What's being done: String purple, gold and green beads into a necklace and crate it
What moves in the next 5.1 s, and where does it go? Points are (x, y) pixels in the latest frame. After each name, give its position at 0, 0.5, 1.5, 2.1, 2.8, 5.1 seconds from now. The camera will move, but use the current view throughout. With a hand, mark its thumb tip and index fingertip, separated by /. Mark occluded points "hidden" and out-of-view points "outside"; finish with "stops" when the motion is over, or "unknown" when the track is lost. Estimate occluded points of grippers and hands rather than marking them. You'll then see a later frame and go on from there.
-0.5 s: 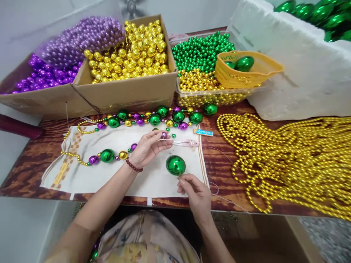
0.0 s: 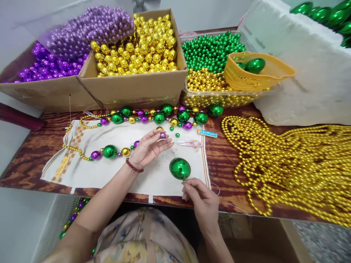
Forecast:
long beading needle with thread: (175, 156) (174, 158) (174, 160) (172, 158) (172, 149) (207, 167)
large green bead: (180, 168) (180, 169) (181, 171) (179, 170) (175, 160) (150, 154)
small light purple bead: (163, 135) (162, 136) (161, 139) (160, 139) (172, 148) (162, 158)
left hand: (162, 134)/(164, 132) (161, 133)/(166, 133) (161, 135)/(164, 137) (159, 133)/(162, 140) (175, 141)/(177, 144) (169, 48)/(172, 51)
right hand: (186, 183)/(184, 189) (187, 184)/(185, 191) (188, 184)/(186, 190) (186, 184)/(184, 191) (176, 173)/(174, 175) (206, 180)/(198, 176)

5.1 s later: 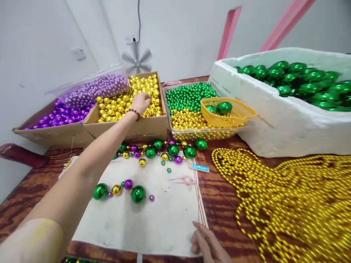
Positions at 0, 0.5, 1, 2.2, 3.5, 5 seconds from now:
long beading needle with thread: (198, 210) hidden hidden (175, 204) (162, 207) (156, 211)
medium gold bead: hidden hidden hidden (160, 185) (154, 187) (143, 186)
left hand: (152, 101)/(155, 102) (161, 109)/(159, 112) (155, 110)/(153, 107) (161, 190)/(162, 177) (152, 187)/(155, 177) (142, 187)/(143, 178)

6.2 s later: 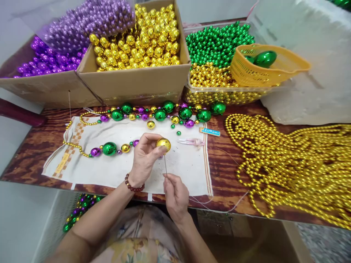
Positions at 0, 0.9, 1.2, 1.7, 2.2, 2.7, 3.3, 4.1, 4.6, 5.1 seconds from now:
long beading needle with thread: (166, 165) (164, 165) (167, 164) (165, 164) (167, 164) (163, 166) (161, 163) (170, 150) (193, 149) (183, 156)
medium gold bead: (163, 145) (162, 142) (167, 146) (161, 140) (164, 146) (158, 144) (156, 141) (171, 151) (194, 161) (185, 166)
small green bead: (179, 133) (179, 133) (179, 133) (179, 133) (179, 133) (179, 133) (179, 133) (179, 133) (177, 131) (173, 128)
left hand: (166, 146)/(160, 138) (162, 142)/(163, 131) (166, 147)/(171, 137) (164, 144)/(162, 133) (158, 147)/(163, 136) (161, 148)/(159, 137) (160, 140)/(157, 135) (177, 156)/(173, 147) (178, 134)/(183, 137) (173, 124)/(175, 124)
right hand: (167, 180)/(162, 176) (166, 178)/(161, 175) (169, 177)/(163, 174) (167, 181)/(163, 176) (169, 176)/(163, 172) (166, 181)/(161, 177) (164, 179)/(159, 176) (173, 168)/(170, 165) (193, 171)/(191, 171) (189, 178)/(186, 179)

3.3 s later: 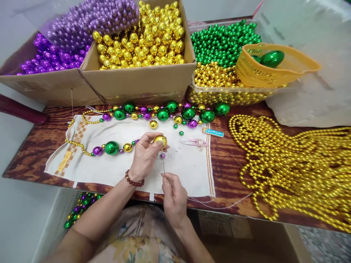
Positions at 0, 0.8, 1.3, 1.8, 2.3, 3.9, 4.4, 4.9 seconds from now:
long beading needle with thread: (163, 164) (172, 150) (197, 149) (186, 156) (182, 158) (180, 155) (179, 151) (181, 160)
medium gold bead: (160, 142) (174, 152) (196, 162) (188, 166) (185, 168) (183, 167) (183, 166) (187, 175)
small green bead: (182, 133) (182, 133) (179, 131) (177, 128) (173, 131) (181, 162) (180, 157) (182, 164)
medium purple bead: hidden hidden hidden hidden hidden hidden (160, 118) (173, 134)
left hand: (164, 141)/(161, 135) (180, 157)/(177, 147) (181, 135)/(186, 137) (177, 125)/(179, 125) (175, 127)/(177, 127) (84, 68)/(78, 65) (156, 113)/(161, 110) (166, 128)/(170, 129)
right hand: (166, 180)/(161, 176) (176, 169)/(172, 166) (196, 172)/(194, 172) (193, 179)/(189, 180) (190, 180)/(187, 182) (183, 172)/(181, 178) (187, 177)/(184, 179) (193, 188)/(190, 190)

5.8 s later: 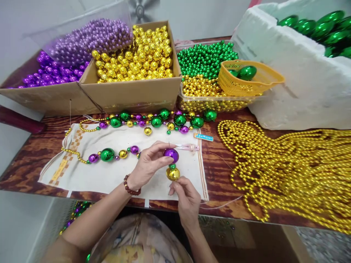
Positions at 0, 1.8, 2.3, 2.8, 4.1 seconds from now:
long beading needle with thread: (172, 161) hidden hidden (219, 201) hidden
medium gold bead: (173, 174) hidden hidden (165, 158) (165, 158)
medium purple bead: (172, 156) (185, 161) (184, 165) (179, 173) (179, 173)
left hand: (171, 156)/(172, 145) (186, 166)/(186, 159) (183, 168)/(185, 161) (157, 127)/(158, 123) (170, 73)/(173, 73)

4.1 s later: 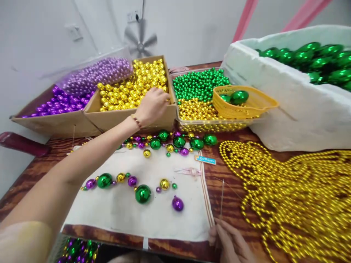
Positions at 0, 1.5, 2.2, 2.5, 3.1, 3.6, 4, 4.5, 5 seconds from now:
long beading needle with thread: hidden (204, 206) (204, 194) (216, 182) (232, 203) (228, 206) (233, 204) (222, 203) (195, 202)
small gold bead: hidden (193, 172) (201, 182) (214, 201) (224, 219) (226, 222) (228, 221) (222, 218) (200, 220)
large green bead: (211, 140) (211, 140) (211, 140) (211, 140) (211, 140) (211, 140) (207, 148) (201, 164) (183, 164)
left hand: (164, 102)/(168, 101) (192, 168)/(197, 167) (204, 184)/(206, 172) (219, 207)/(221, 191) (179, 168)/(182, 167) (209, 153)/(210, 156) (220, 148)/(220, 139) (201, 162)/(203, 156) (182, 165)/(181, 155)

